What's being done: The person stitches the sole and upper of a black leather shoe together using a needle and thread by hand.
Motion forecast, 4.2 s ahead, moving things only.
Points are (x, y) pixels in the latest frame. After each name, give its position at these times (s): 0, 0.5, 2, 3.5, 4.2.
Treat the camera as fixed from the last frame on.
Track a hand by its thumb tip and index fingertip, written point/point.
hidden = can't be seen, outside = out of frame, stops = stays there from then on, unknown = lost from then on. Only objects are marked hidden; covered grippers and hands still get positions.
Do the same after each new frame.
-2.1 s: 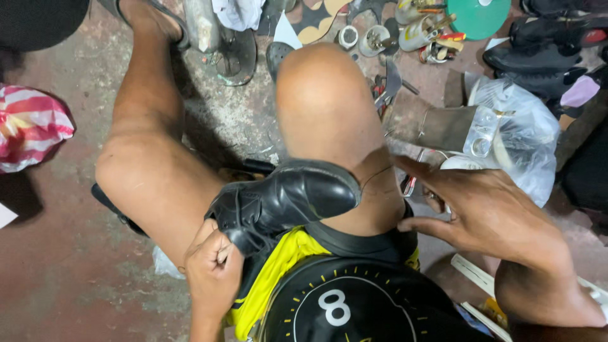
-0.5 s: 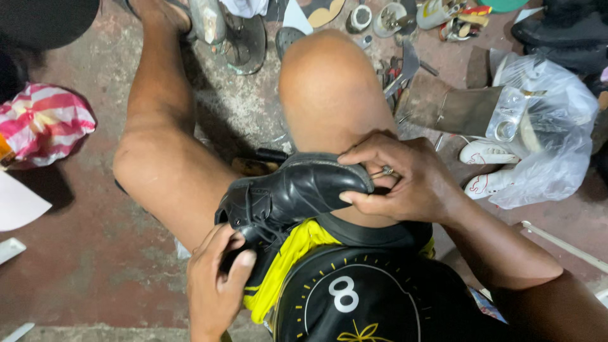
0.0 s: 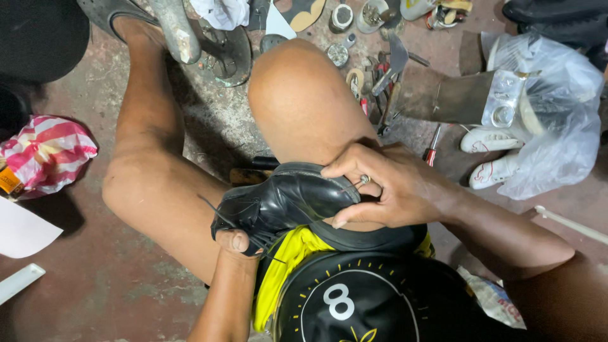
black leather lace-up shoe: (283, 202) (286, 205) (324, 194) (292, 196) (274, 209)
brass-handled stitching awl: (363, 180) (373, 174) (413, 184) (372, 176) hidden
left hand: (247, 208)/(282, 179) (249, 214)/(277, 187) (354, 210)/(338, 175) (350, 208)/(337, 166) (329, 217)/(303, 180)
right hand: (341, 228)/(331, 173) (339, 220)/(329, 167) (400, 204)/(375, 185) (389, 192)/(365, 182) (369, 188)/(356, 186)

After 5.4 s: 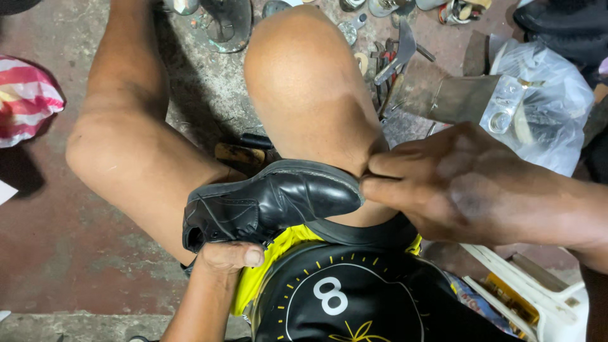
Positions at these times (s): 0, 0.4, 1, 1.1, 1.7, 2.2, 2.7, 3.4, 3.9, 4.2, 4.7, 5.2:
black leather lace-up shoe: (271, 201) (269, 200) (267, 201) (269, 199) (275, 193) (288, 199) (306, 191) (325, 179) (333, 174) (334, 174) (328, 172) (324, 182)
black stitching thread: (393, 159) (393, 159) (393, 159) (393, 159) (393, 159) (210, 220) (216, 215) hidden hidden hidden (266, 203) hidden
left hand: (255, 256)/(277, 197) (268, 252)/(288, 195) (255, 229)/(265, 193) (253, 241)/(267, 197) (194, 273)/(235, 228) (162, 262)/(157, 255) (201, 232)/(202, 226) (239, 200)/(216, 167) (230, 189)/(214, 166) (247, 183)/(246, 174) (216, 225)/(203, 219) (280, 210)/(271, 208)
right hand: (405, 199)/(375, 186) (402, 203)/(365, 185) (385, 187)/(377, 188) (384, 179)/(365, 183) (270, 268)/(226, 246) (289, 233)/(292, 228) (322, 201)/(340, 203) (327, 195)/(347, 198) (327, 197)/(344, 197) (324, 196)/(342, 198) (322, 196)/(339, 196) (312, 209)/(318, 198)

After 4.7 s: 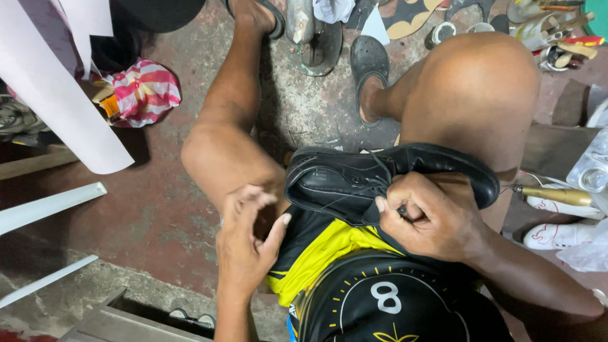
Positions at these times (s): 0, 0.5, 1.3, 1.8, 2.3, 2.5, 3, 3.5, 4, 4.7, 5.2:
black leather lace-up shoe: (388, 181) (382, 191) (386, 177) (387, 175) (340, 202) (334, 200) (329, 199) (327, 198) (327, 194) (332, 189) (332, 188)
brass-handled stitching awl: (554, 194) (554, 194) hidden hidden (472, 192) (441, 194) hidden hidden hidden (451, 168) (471, 160)
black stitching thread: (323, 206) hidden hidden hidden hidden hidden hidden hidden hidden hidden (422, 188)
left hand: (279, 212)/(270, 204) (337, 209)/(329, 206) (357, 195)/(357, 195) (361, 205)/(366, 195) (322, 230)/(335, 209) (323, 230)/(334, 215) (326, 230)/(336, 208) (319, 228)/(328, 213) (320, 220)/(325, 195) (313, 212)/(319, 192) (311, 209)/(320, 193)
right hand: (378, 202)/(395, 203) (366, 216)/(373, 206) (357, 217)/(358, 206) (366, 223)/(356, 202) (457, 204)/(444, 191) (451, 204)/(447, 198) (455, 216)/(418, 194) (446, 211)/(427, 199) (441, 205)/(428, 188) (432, 190)/(467, 166) (437, 193)/(496, 160)

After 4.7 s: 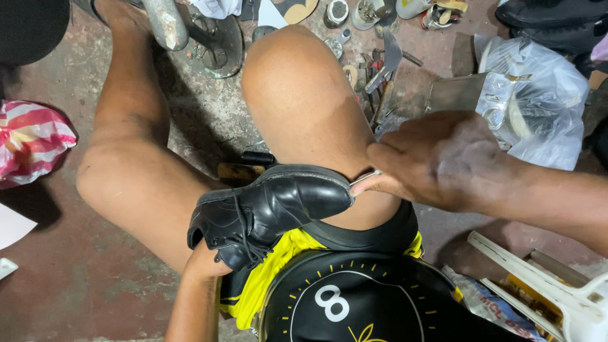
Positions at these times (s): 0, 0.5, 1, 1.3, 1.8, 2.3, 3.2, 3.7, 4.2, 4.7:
black leather lace-up shoe: (271, 209) (271, 209) (282, 203) (282, 203) (268, 198) (302, 209) (302, 209) (302, 209) (286, 223) (293, 221)
brass-handled stitching awl: (375, 173) (394, 157) (439, 156) (443, 157) (404, 193) (455, 178) (437, 196) (427, 206) (401, 201) (413, 185)
black stitching thread: hidden (360, 178) (381, 185) (392, 179) (369, 203) (398, 208) (378, 188) (387, 208) (286, 248) (205, 280)
left hand: (260, 235)/(262, 211) (257, 234)/(262, 212) (203, 248)/(192, 230) (390, 207)/(385, 192) (348, 197)/(342, 158) (417, 228)/(408, 146) (423, 221)/(383, 125) (199, 246)/(202, 240) (264, 246)/(267, 236) (253, 281)/(245, 285)
right hand: (365, 194)/(392, 162) (371, 194)/(417, 147) (417, 199)/(472, 156) (408, 201)/(470, 157) (373, 213)/(378, 199) (410, 198)/(415, 188) (432, 199)/(415, 187) (411, 238)/(396, 179) (364, 224)/(362, 179) (375, 208)/(372, 168)

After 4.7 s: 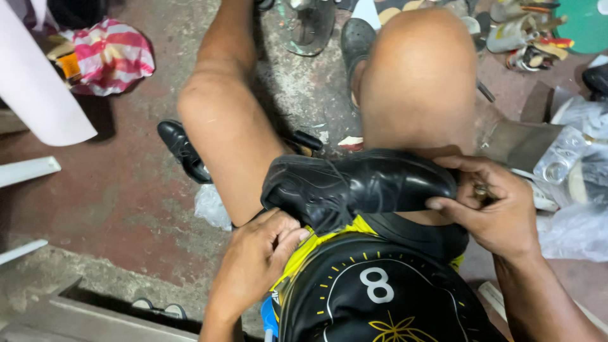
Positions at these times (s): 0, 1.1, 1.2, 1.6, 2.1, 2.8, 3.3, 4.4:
black leather lace-up shoe: (356, 187) (348, 185) (345, 186) (352, 181) (333, 186) (360, 182) (360, 184) (332, 203)
brass-handled stitching awl: (483, 191) (456, 188) (457, 183) (458, 186) (488, 211) (452, 184) (448, 188) (463, 255)
black stitching thread: (257, 215) (237, 214) (237, 217) (317, 201) (430, 177) (261, 203) (261, 202) (449, 187)
left hand: (300, 230)/(290, 232) (161, 225)/(164, 234) (181, 229)/(178, 228) (301, 216)/(303, 205) (288, 205)/(291, 202) (297, 219)/(307, 204) (299, 229)/(318, 187) (314, 210)/(312, 164)
right hand: (433, 202)/(443, 163) (414, 203)/(422, 168) (411, 204)/(420, 166) (419, 200)/(428, 161) (451, 246)/(451, 169) (398, 205)/(416, 172) (396, 222)/(415, 174) (438, 264)/(430, 235)

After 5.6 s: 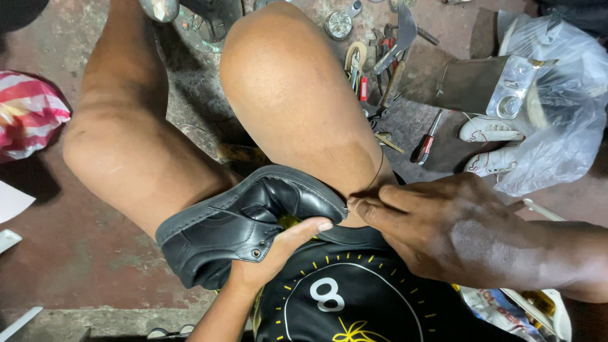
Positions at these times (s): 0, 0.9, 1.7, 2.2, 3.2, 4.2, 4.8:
black leather lace-up shoe: (247, 220) (248, 222) (263, 221) (272, 212) (266, 206) stops
brass-handled stitching awl: (353, 205) hidden (415, 183) (415, 183) (389, 191) hidden hidden
black stitching thread: (377, 171) (377, 171) (377, 171) (196, 263) (175, 261) hidden hidden
left hand: (325, 224)/(316, 205) (307, 249)/(302, 213) (156, 277)/(149, 274) (241, 269)/(224, 263) (261, 241)/(263, 225) (265, 241)/(270, 210) (260, 238)/(263, 207)
right hand: (394, 232)/(365, 206) (382, 208)/(368, 201) (297, 282)/(245, 275) (305, 260)/(281, 259) (399, 204)/(388, 190) (386, 228)/(346, 200) (388, 201)/(356, 178)

